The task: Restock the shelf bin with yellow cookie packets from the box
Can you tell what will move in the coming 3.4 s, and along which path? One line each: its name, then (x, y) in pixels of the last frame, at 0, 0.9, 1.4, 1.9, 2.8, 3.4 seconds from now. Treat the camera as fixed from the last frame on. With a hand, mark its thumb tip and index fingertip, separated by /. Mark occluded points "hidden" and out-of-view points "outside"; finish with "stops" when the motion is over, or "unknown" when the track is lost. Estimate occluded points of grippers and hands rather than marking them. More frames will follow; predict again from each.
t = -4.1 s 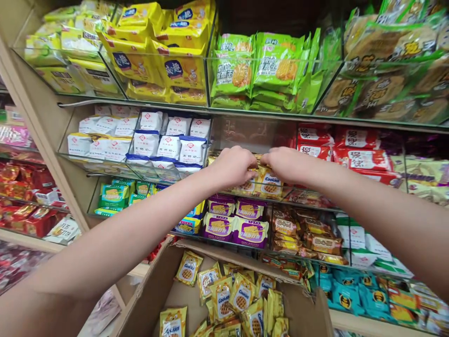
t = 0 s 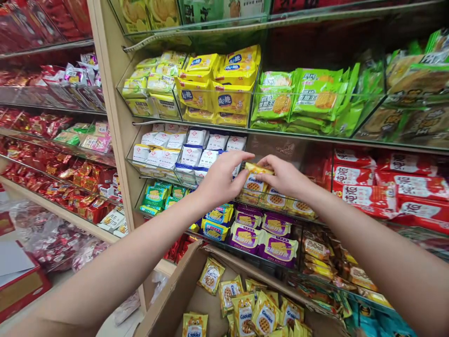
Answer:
yellow cookie packet: hidden hidden hidden (323, 312) (320, 233) (280, 180)
left hand: (247, 170)/(254, 158) (266, 186)/(272, 170) (263, 183)/(271, 174) (300, 278)/(295, 239) (272, 218)/(283, 206) (275, 188)/(278, 171)

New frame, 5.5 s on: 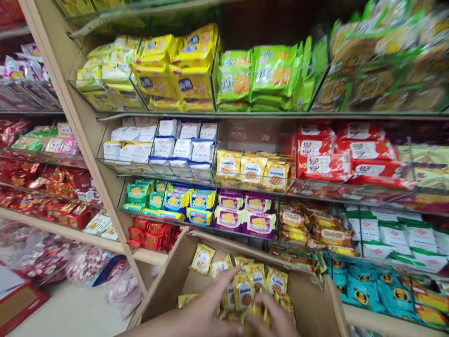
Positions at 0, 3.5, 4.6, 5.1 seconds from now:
yellow cookie packet: (253, 319) (234, 138) stops
yellow cookie packet: hidden (198, 225) (247, 247) (268, 178)
left hand: (241, 323)/(242, 264) (194, 230)/(197, 221) (243, 251)/(236, 224) (203, 243)/(205, 222)
right hand: (250, 301)/(252, 300) (238, 144)/(242, 144) (258, 262)/(258, 248) (273, 187)/(272, 177)

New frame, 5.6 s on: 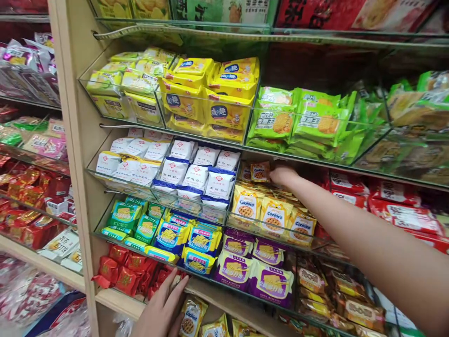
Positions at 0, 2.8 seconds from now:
left hand: (175, 308)/(188, 278) outside

